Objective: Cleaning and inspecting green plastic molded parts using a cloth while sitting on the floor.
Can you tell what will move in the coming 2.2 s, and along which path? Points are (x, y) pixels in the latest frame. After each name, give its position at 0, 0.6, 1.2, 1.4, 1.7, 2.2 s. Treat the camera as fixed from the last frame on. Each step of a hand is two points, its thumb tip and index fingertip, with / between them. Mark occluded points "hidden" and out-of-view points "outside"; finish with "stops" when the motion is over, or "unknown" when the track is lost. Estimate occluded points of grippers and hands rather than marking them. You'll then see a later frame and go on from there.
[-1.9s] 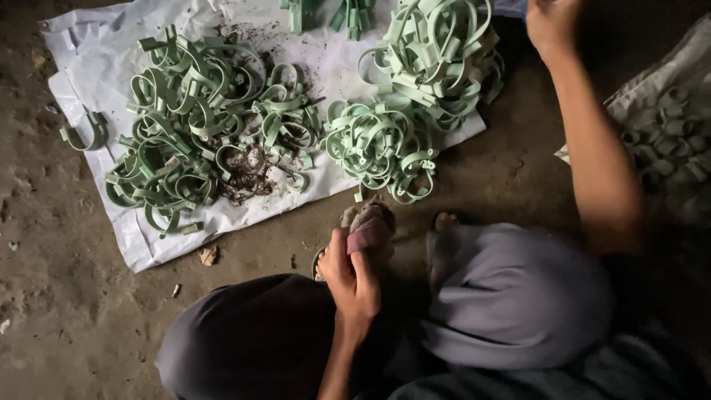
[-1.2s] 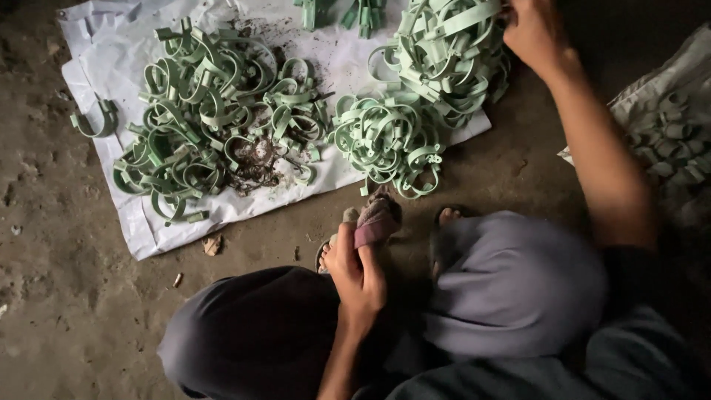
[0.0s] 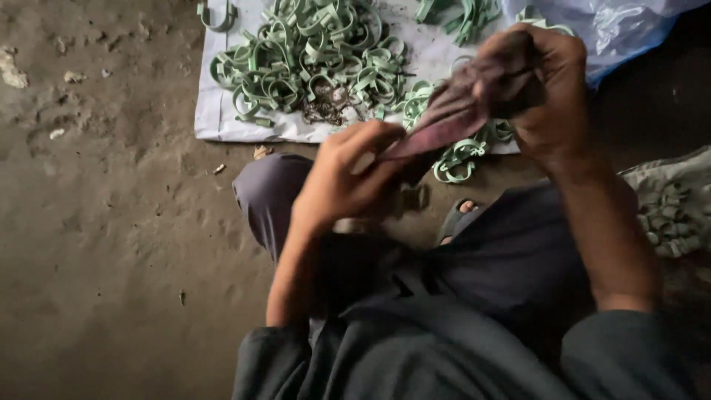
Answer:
dirty maroon and beige cloth: (461, 109) (384, 97) (347, 81) (376, 74) (435, 64) (435, 75)
left hand: (404, 158)/(403, 136) (267, 62)/(290, 61) (236, 83)/(240, 90) (265, 80)/(274, 55) (439, 116)/(397, 52) (402, 11)/(391, 23)
right hand: (472, 91)/(493, 55) (454, 62)/(461, 54) (463, 74)/(470, 48) (463, 95)/(475, 70) (444, 22)/(455, 66) (451, 75)/(455, 85)

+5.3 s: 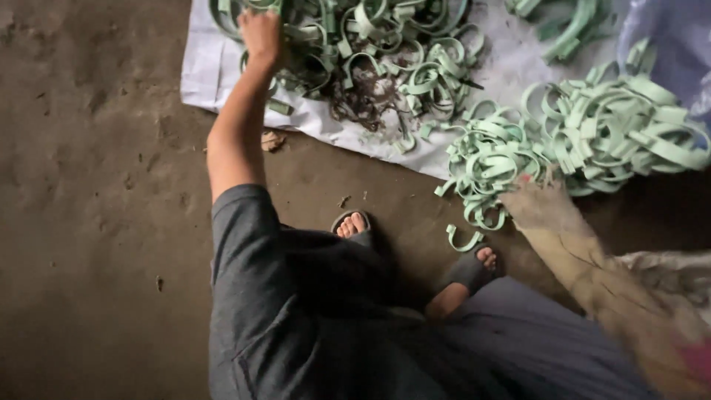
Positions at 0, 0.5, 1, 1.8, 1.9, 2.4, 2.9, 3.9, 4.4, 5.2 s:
large green plastic C-shaped clamp: hidden hidden hidden outside outside (644, 375) (643, 359) (632, 377) (617, 384) (602, 369)

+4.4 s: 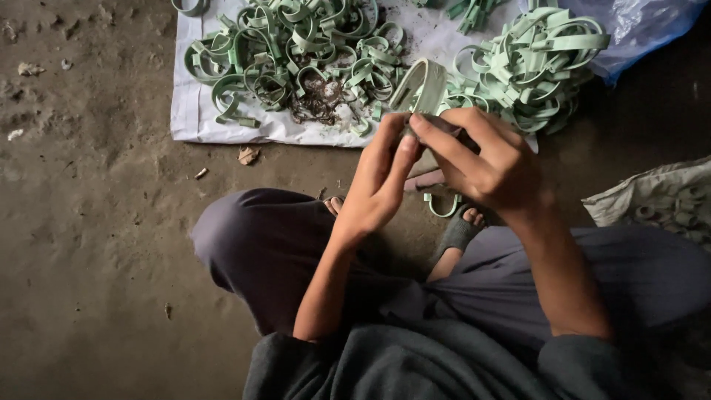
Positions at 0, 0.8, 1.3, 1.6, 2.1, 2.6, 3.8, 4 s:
dirty maroon and beige cloth: (428, 169) (431, 169) (446, 168) (439, 172) (438, 170) (441, 162) (449, 175) (439, 184)
large green plastic C-shaped clamp: (428, 91) (429, 99) (446, 94) (437, 96) (437, 102) (441, 96) (450, 116) (427, 105)
left hand: (409, 139)/(427, 122) (420, 134)/(430, 136) (431, 146)/(441, 147) (417, 146)/(428, 147) (420, 145)/(434, 134) (426, 144)/(430, 146) (422, 166)/(420, 148) (424, 163)/(421, 157)
right hand: (433, 134)/(411, 115) (432, 132)/(417, 119) (470, 131)/(440, 119) (453, 149)/(422, 137) (460, 118)/(435, 105) (440, 132)/(437, 117) (462, 123)/(476, 124) (438, 139)/(451, 131)

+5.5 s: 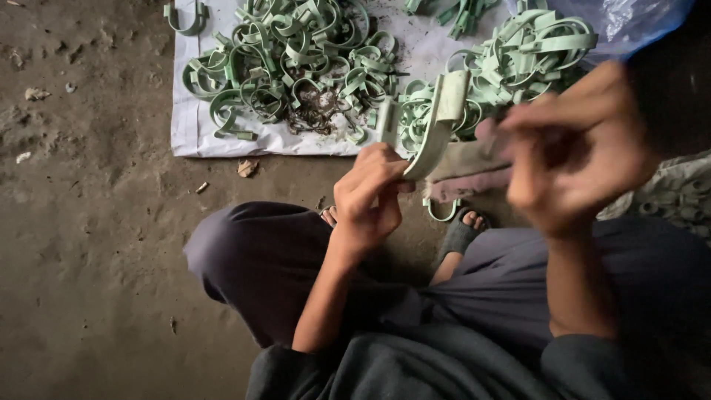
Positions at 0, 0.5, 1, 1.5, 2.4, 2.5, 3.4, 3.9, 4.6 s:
dirty maroon and beige cloth: (472, 164) (460, 185) (464, 166) (418, 202) (435, 168) (425, 186) (432, 183) (433, 148) (431, 174)
large green plastic C-shaped clamp: (431, 144) (423, 165) (414, 163) (415, 164) (401, 109) (402, 101) (410, 112) (410, 109) (408, 116)
left hand: (398, 168)/(411, 175) (414, 181)/(409, 174) (410, 172)/(407, 172) (436, 192)/(427, 172) (402, 161)/(408, 155) (402, 162)/(400, 162) (410, 192)/(406, 171) (397, 169)/(406, 171) (406, 176)/(398, 188)
right hand: (518, 103)/(502, 135) (460, 119)/(464, 127) (458, 142)/(434, 121) (418, 126)/(410, 124) (426, 135)/(437, 113) (410, 142)/(416, 132) (418, 142)/(410, 136) (411, 135)/(404, 130) (413, 130)/(397, 131)

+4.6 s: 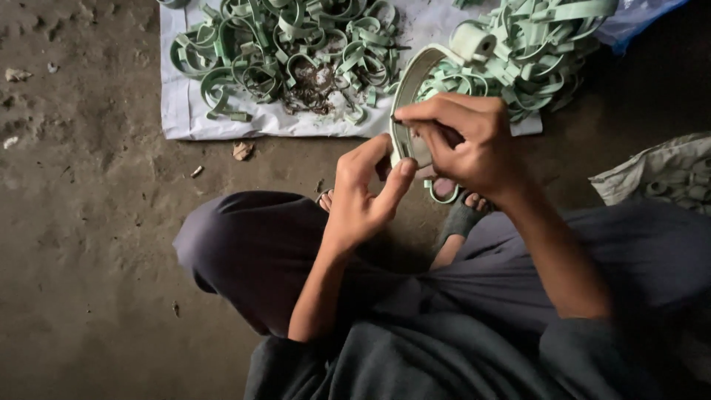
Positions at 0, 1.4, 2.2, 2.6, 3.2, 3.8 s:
dirty maroon and beige cloth: (435, 161) (420, 152) (404, 176) (432, 166) (432, 188) (445, 144)
large green plastic C-shaped clamp: (411, 98) (387, 111) (390, 112) (412, 128) (419, 123) (419, 125)
left hand: (409, 164)/(400, 176) (383, 163)/(393, 171) (387, 194)/(372, 173) (371, 173)/(393, 171) (391, 165)/(408, 171) (389, 167)/(408, 164)
right hand: (416, 113)/(399, 114) (395, 121)/(399, 117) (413, 156)/(377, 134) (412, 127)/(423, 124) (422, 107)/(440, 112) (433, 86)/(460, 88)

